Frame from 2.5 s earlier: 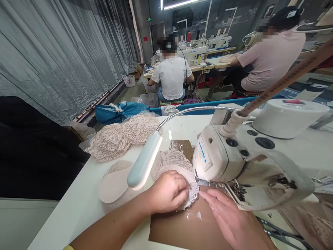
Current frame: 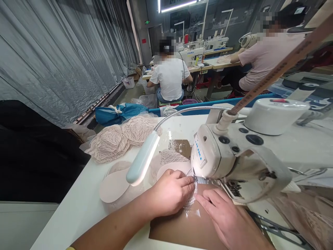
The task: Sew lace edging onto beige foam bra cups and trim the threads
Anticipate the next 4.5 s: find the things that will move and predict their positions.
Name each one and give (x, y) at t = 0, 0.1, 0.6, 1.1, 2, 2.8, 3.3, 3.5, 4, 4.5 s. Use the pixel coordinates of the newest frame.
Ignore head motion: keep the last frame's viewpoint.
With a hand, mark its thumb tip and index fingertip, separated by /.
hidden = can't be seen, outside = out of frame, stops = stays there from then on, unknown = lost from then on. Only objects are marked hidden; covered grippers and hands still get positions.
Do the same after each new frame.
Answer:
beige foam bra cup with lace: (175, 172) (175, 171) (174, 170) (173, 170) (171, 163) (161, 164) (157, 160) stops
beige foam bra cup with lace: (115, 185) (115, 185) (115, 185) (115, 185) (115, 185) (115, 185) (132, 246) (184, 225) (189, 217) (193, 219)
left hand: (190, 194)/(194, 189) (191, 193)/(192, 188) (189, 196)/(192, 192) (191, 200)/(196, 192) (189, 186)/(189, 181) (148, 166)/(146, 153) (130, 227)/(130, 214) (176, 220)/(184, 192) (184, 184)/(185, 187) (195, 203)/(195, 198)
right hand: (215, 205)/(194, 196) (214, 201)/(195, 193) (214, 204)/(193, 195) (217, 206)/(195, 200) (216, 198)/(197, 186) unknown

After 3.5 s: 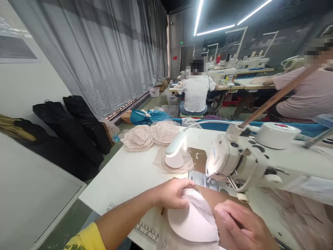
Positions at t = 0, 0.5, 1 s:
beige foam bra cup with lace: (191, 217) (196, 215) (201, 218)
left hand: (186, 205)/(196, 188) (197, 184)/(198, 187) (205, 200)/(206, 198)
right hand: (220, 210)/(214, 212) (216, 207)/(211, 204) (219, 202)/(209, 192)

